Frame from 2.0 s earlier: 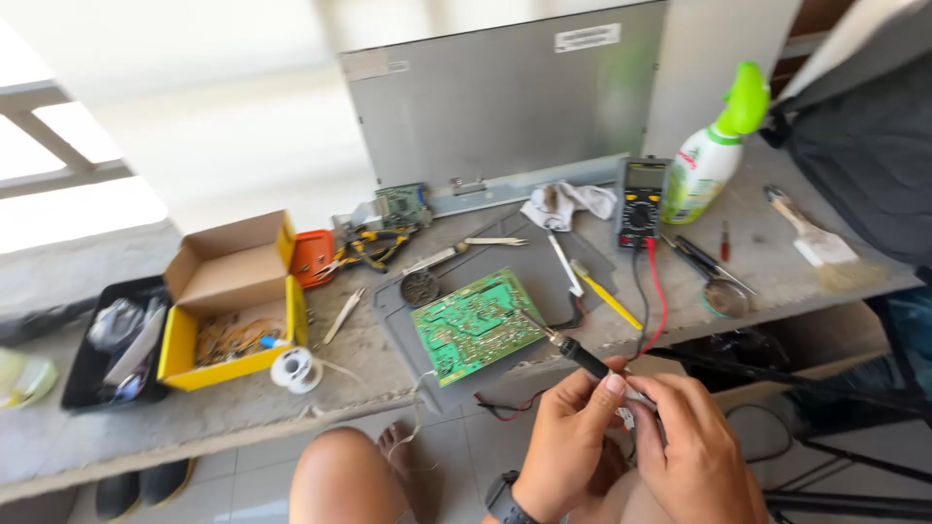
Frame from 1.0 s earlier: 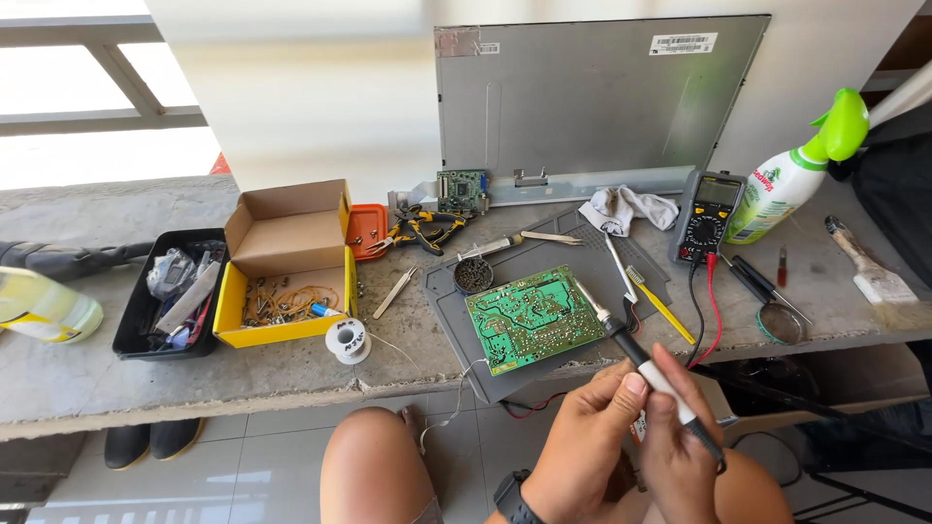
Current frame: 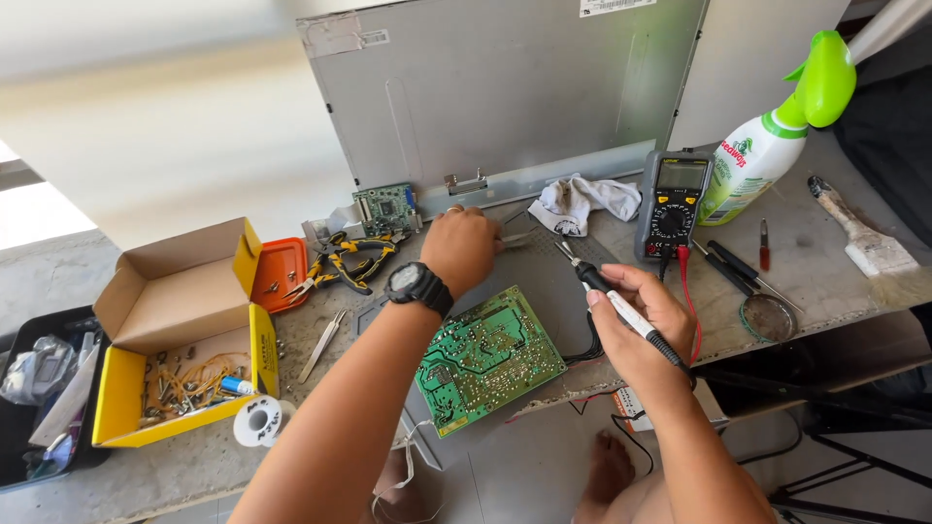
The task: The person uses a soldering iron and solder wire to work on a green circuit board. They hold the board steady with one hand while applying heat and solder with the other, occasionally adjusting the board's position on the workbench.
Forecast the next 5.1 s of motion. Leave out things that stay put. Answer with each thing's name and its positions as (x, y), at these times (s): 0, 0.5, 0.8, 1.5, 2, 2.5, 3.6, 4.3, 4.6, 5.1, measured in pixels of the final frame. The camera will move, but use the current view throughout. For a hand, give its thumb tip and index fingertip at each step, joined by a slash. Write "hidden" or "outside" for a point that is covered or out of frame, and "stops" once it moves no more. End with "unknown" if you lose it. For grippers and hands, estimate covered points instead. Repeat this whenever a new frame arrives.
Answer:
soldering iron with white and black handle: (615, 300) (586, 306) (605, 304) (660, 284) (652, 292) (609, 313) (657, 279) (656, 285) (653, 278) (627, 286)
flat metal tweezers: (513, 240) (508, 238) (507, 235) (516, 236) (521, 240) (511, 243) (518, 244) (526, 254) (519, 243) (512, 249)
left hand: (495, 243)/(490, 241) (494, 238)/(488, 250) (492, 238)/(484, 246) (495, 237)/(490, 242) (506, 242)/(499, 253) (490, 245)/(481, 254) (514, 248)/(518, 262) (521, 248)/(537, 267) (508, 243)/(522, 264) (496, 243)/(511, 260)
right hand: (598, 295)/(607, 273) (564, 300)/(563, 281) (585, 294)/(588, 281) (660, 258)/(650, 279) (628, 274)/(636, 270) (589, 309)/(587, 292) (665, 269)/(657, 266) (643, 269)/(645, 254) (642, 269)/(645, 255) (607, 285)/(617, 263)

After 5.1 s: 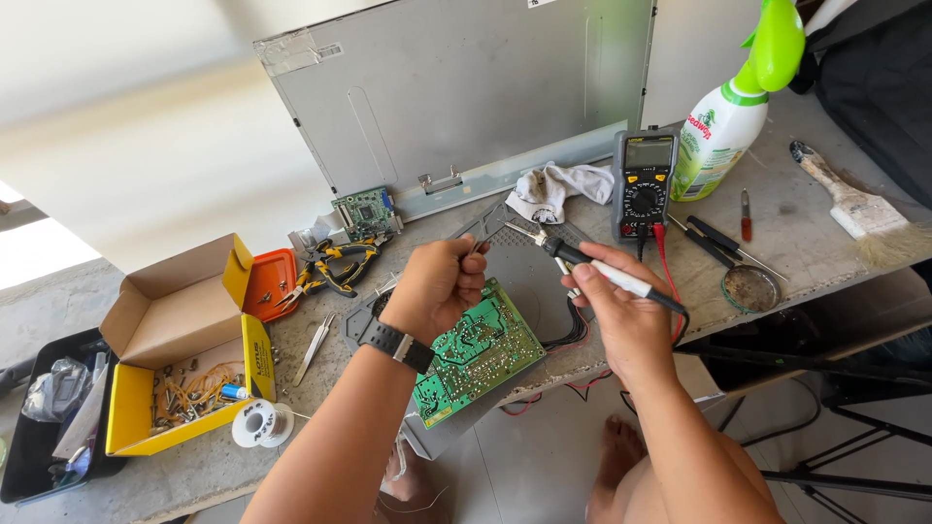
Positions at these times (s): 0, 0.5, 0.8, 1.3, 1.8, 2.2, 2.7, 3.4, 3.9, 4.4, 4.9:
soldering iron with white and black handle: (597, 268) (618, 264) (608, 274) (812, 257) (637, 281) (493, 286) (432, 298) (563, 369) (611, 386) (648, 326) (617, 301)
thin piece of solder wire: hidden hidden hidden hidden hidden hidden (245, 423) (397, 469) (394, 474) (361, 417) (360, 294)
left hand: (469, 238)/(484, 252) (478, 239)/(488, 252) (473, 237)/(487, 251) (449, 234)/(447, 241) (435, 227)/(444, 212) (269, 339)/(276, 323) (248, 434)/(245, 414) (403, 520)/(411, 515) outside (348, 393)/(346, 389) (351, 296)/(348, 297)
right hand: (576, 268)/(586, 246) (603, 265)/(609, 243) (585, 277)/(593, 256) (802, 240)/(805, 240) (626, 278)/(623, 268) (473, 287)/(470, 282) (416, 300)/(417, 293) (559, 364)/(553, 355) (607, 378)/(601, 370) (636, 329)/(647, 304) (606, 301)/(613, 287)

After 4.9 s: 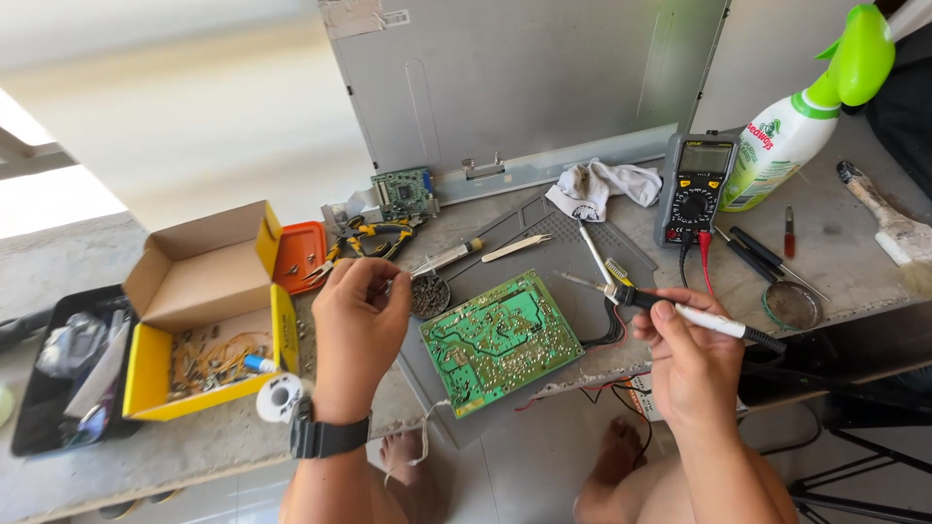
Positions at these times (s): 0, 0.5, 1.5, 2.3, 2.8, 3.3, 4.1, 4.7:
soldering iron with white and black handle: (670, 307) (644, 353) (606, 326) (579, 314) (478, 312) (496, 294) (624, 309) (620, 307)
large green circuit board: (499, 342) (499, 342) (495, 362) (480, 364) stops
thin piece of solder wire: (408, 277) (449, 305) (405, 371) (403, 281) (429, 322) (412, 307) (409, 275) (413, 276)
left hand: (398, 277)/(396, 278) (432, 311)/(434, 310) (401, 350)/(399, 359) (400, 294)/(400, 294) (429, 321)/(424, 291) (396, 305)/(396, 312) (395, 288)/(390, 299) (400, 294)/(394, 305)
right hand: (659, 306)/(665, 293) (633, 361)/(632, 343) (575, 335)/(588, 311) (563, 322)/(562, 311) (443, 331)/(445, 305) (462, 310)/(470, 289) (613, 314)/(621, 295) (610, 306)/(615, 294)

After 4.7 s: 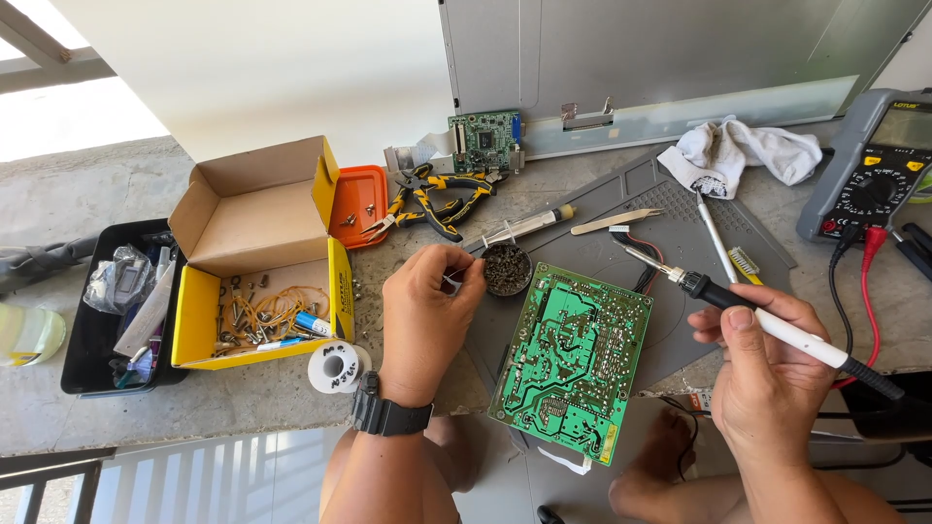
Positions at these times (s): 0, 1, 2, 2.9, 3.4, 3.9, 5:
soldering iron with white and black handle: (750, 313) (748, 312) (734, 307) (727, 311) stops
left hand: (474, 265)/(467, 278) (476, 267)/(467, 279) (637, 389)/(611, 406) (480, 264)/(468, 274) (476, 263)/(463, 272) stops
right hand: (737, 310)/(742, 295) (736, 309)/(740, 296) (715, 301)/(723, 281) (714, 307)/(712, 288) stops

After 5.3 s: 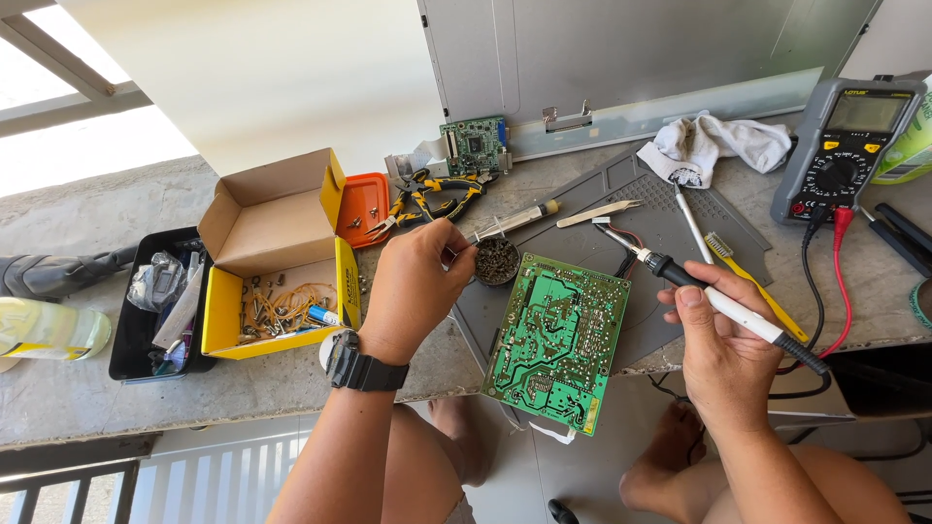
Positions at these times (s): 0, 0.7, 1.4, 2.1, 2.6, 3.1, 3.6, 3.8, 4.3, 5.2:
soldering iron with white and black handle: (702, 288) (739, 295) (699, 307) (716, 299) (728, 296) (724, 294) (745, 309) (743, 309) (741, 311) (736, 310)
large green circuit board: (556, 344) (556, 344) (555, 339) (576, 356) stops
thin piece of solder wire: (486, 237) (552, 260) (542, 310) (509, 284) (494, 284) (480, 262) (578, 273) stops
left hand: (470, 254)/(458, 261) (539, 258)/(532, 264) (533, 311)/(524, 317) (503, 287)/(496, 293) (483, 287)/(476, 302) (468, 266)/(464, 282) (559, 271)/(556, 269) (562, 269)/(562, 267) (562, 270)/(562, 274) (563, 271)/(565, 274)
right hand: (690, 286)/(689, 270) (713, 294)/(730, 276) (679, 309)/(690, 287) (702, 305)/(706, 284) (722, 295)/(717, 281) (717, 294)/(715, 280) (740, 301)/(736, 298) (733, 300)/(730, 298) (728, 302)/(723, 298) (723, 302)/(718, 300)

